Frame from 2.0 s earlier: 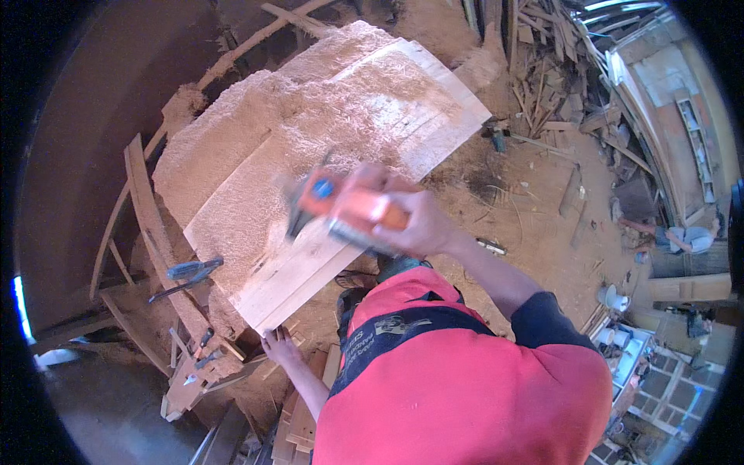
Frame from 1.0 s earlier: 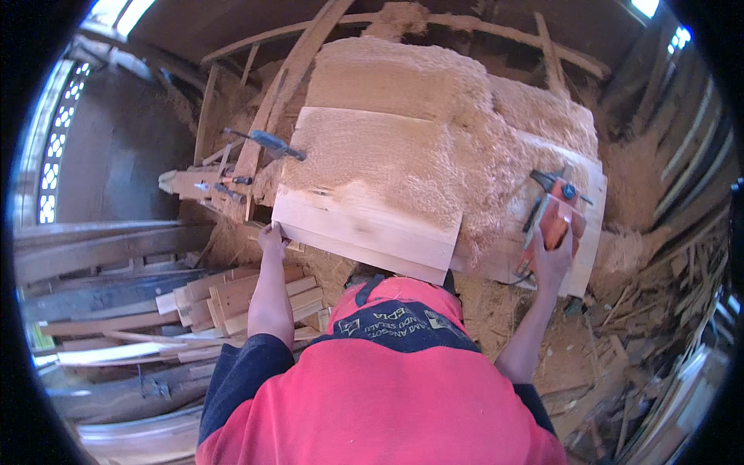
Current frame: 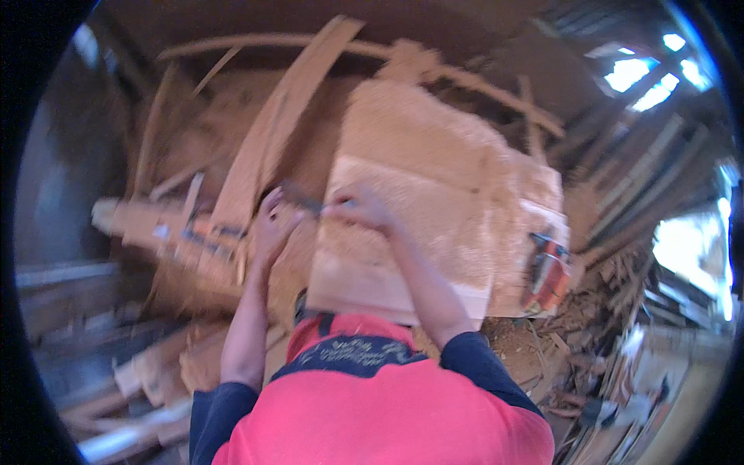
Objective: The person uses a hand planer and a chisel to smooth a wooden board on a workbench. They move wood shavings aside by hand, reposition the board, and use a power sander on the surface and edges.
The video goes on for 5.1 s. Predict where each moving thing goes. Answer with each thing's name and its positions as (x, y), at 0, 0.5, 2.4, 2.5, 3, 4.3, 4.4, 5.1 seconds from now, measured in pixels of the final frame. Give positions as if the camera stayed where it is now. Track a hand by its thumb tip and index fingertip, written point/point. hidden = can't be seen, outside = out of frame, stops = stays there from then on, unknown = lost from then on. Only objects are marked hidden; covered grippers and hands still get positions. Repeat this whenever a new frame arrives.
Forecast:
wide pale wooden board: (401, 242) (401, 242) (405, 256) (399, 258) (359, 248) (424, 282) (424, 282) (381, 248)
metal F-clamp with blue handle: (312, 205) (315, 202) (251, 242) stops
left hand: (298, 210)/(283, 194) (311, 192)/(302, 201) (312, 294)/(303, 280) (310, 302)/(301, 289) (365, 324)/(351, 316) (427, 301)/(421, 280) (378, 280)/(368, 268) (319, 273)/(314, 276)
right hand: (325, 214)/(331, 214) (323, 208)/(336, 189) (471, 300)/(483, 302) (468, 297)/(481, 298) (424, 263)/(430, 247) (443, 288)/(449, 273) (450, 288)/(456, 274) (433, 289)/(453, 288)

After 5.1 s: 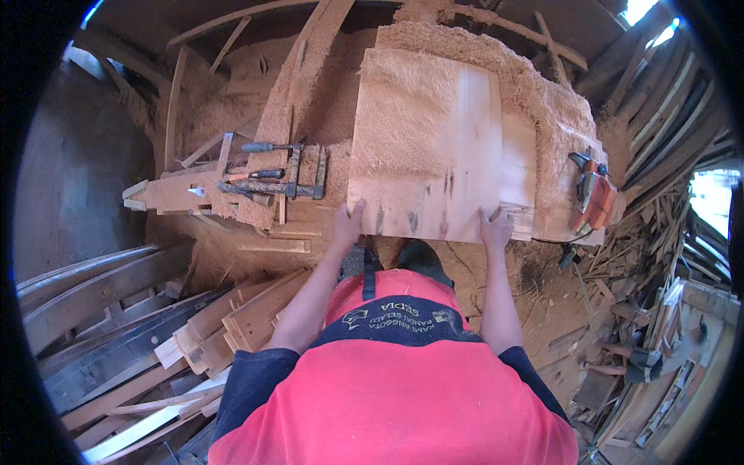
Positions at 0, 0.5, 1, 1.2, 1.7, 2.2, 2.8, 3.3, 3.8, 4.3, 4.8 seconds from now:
metal F-clamp with blue handle: (285, 176) (285, 176) (285, 176) (285, 176) (290, 172) (281, 95) (276, 97) (280, 95) (300, 98) (321, 105) (340, 88)
left hand: (363, 200)/(357, 206) (367, 194)/(362, 197) (369, 192)/(363, 192) (354, 192)/(353, 188) (291, 170)/(294, 174) (295, 153)/(295, 144) (308, 132)/(309, 124) (311, 126)/(309, 122) (326, 121)/(322, 121) (321, 119)/(315, 123) (356, 111)/(343, 118)
right hand: (481, 209)/(501, 208) (482, 206)/(505, 205) (482, 206)/(506, 203) (490, 210)/(508, 206) (470, 192)/(480, 184) (336, 98)/(348, 87) (353, 110)/(357, 102) (357, 113)/(359, 104) (355, 112)/(361, 107) (353, 104)/(358, 99) (380, 105)/(387, 96)

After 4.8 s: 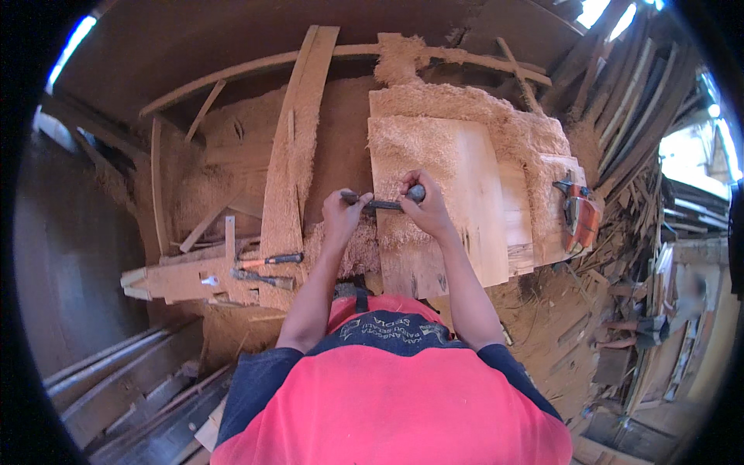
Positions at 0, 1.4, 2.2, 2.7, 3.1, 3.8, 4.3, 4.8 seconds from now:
orange electric hand planer: (581, 216) (581, 216) (581, 216) (581, 216) (581, 216) (579, 209) (577, 211) (584, 259)
left hand: (368, 196)/(355, 203) (365, 184)/(350, 194) (365, 182)/(350, 192) (427, 205)/(408, 186) (420, 172)/(416, 185) (392, 180)/(387, 189) (484, 279)/(478, 284) (492, 272)/(485, 270)
right hand: (400, 196)/(404, 185) (405, 196)/(423, 182) (404, 201)/(416, 181) (421, 205)/(443, 186) (568, 255)/(570, 256) (576, 218)/(579, 214) (579, 216)/(581, 214) (593, 265)/(594, 263)

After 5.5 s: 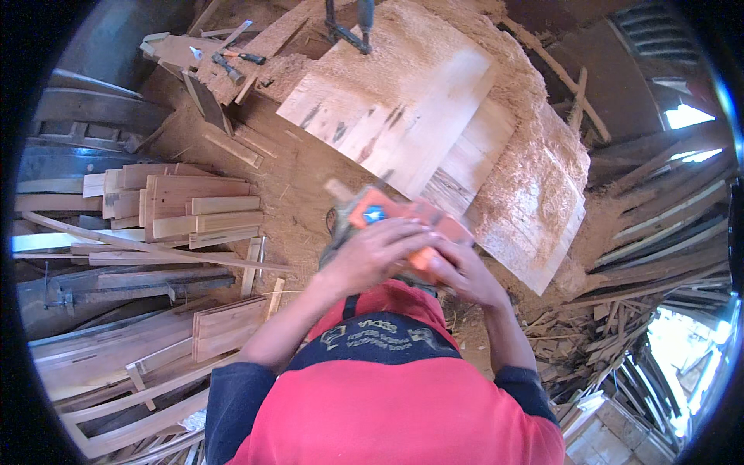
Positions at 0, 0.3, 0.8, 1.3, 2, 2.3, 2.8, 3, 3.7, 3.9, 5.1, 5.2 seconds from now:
orange electric hand planer: (405, 227) (400, 241) (430, 218) (427, 207) (363, 162) (335, 143) (294, 112) (295, 113) (381, 175) (345, 149) (394, 180) (375, 167)
left hand: (415, 266)/(432, 238) (389, 271)/(401, 242) (391, 214)/(355, 205) (392, 207)/(357, 199) (331, 167)/(304, 163) (301, 147)/(281, 145) (258, 122)/(247, 126) (257, 127)/(250, 127) (345, 180)/(323, 172) (311, 155)/(290, 152) (361, 184)/(333, 171) (341, 171)/(316, 161)
right hand: (433, 264)/(423, 247) (407, 275)/(405, 255) (451, 244)/(453, 230) (445, 237)/(451, 224) (381, 191)/(388, 179) (349, 169)/(349, 146) (294, 136)/(305, 125) (298, 144)/(307, 129) (397, 209)/(406, 194) (359, 180)/(365, 162) (412, 212)/(415, 187) (392, 200)/(396, 178)

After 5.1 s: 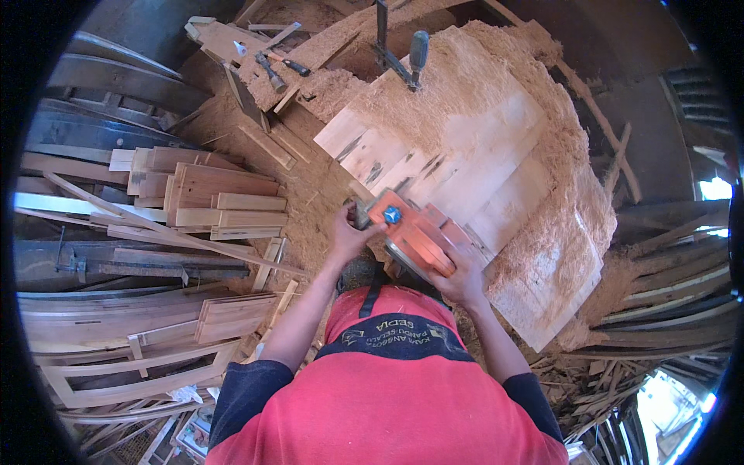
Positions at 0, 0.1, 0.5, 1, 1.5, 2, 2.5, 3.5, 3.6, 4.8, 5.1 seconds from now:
orange electric hand planer: (417, 236) (401, 221) (333, 156) (416, 237) (394, 213) (312, 137) (440, 258) (403, 222) (416, 235) (378, 197) (438, 259)
left hand: (386, 228)/(360, 207) (367, 212)/(344, 194) (299, 149)/(278, 143) (382, 225)/(356, 207) (360, 206)/(333, 188) (284, 135)/(264, 132) (405, 250)/(374, 230) (360, 211)/(339, 195) (380, 226)/(356, 208) (339, 187)/(328, 182) (401, 247)/(373, 228)
right hand: (429, 269)/(437, 245) (412, 256)/(420, 233) (333, 179)/(346, 164) (427, 266)/(432, 235) (405, 246)/(410, 218) (315, 162)/(330, 153) (451, 292)/(455, 266) (408, 251)/(415, 221) (426, 266)/(435, 235) (384, 224)/(391, 194) (447, 293)/(454, 267)

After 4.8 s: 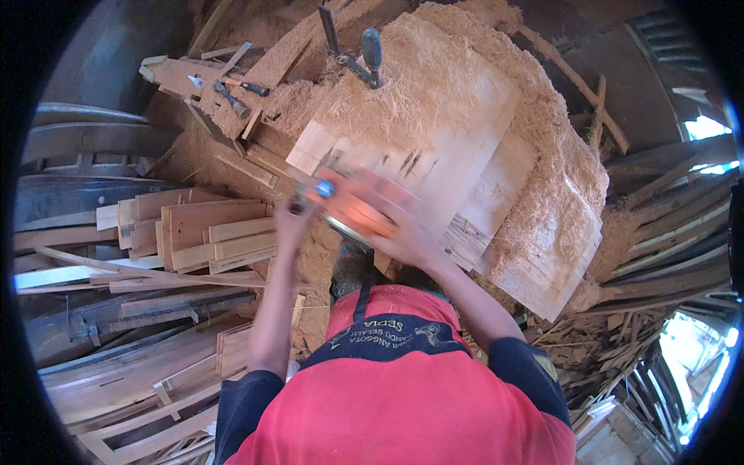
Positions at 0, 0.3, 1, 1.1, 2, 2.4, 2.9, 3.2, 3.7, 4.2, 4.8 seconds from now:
orange electric hand planer: (360, 206) (434, 255) (285, 167) (288, 164) (373, 219) (296, 171) (421, 246) (431, 256) (349, 205) (300, 174) (421, 249)
left hand: (320, 202)/(308, 199) (394, 250)/(362, 236) (246, 168)/(232, 166) (247, 163)/(239, 162) (336, 214)/(309, 203) (259, 170)/(246, 168) (379, 243)/(356, 230) (394, 252)/(365, 236) (309, 204)/(289, 193) (252, 170)/(247, 164) (383, 246)/(354, 228)
right hand: (371, 235)/(372, 203) (449, 288)/(450, 261) (282, 191)/(290, 173) (295, 194)/(305, 176) (386, 251)/(395, 233) (295, 193)/(303, 174) (438, 280)/(440, 253) (448, 286)/(453, 265) (363, 238)/(366, 213) (300, 206)/(311, 188) (436, 281)/(443, 261)

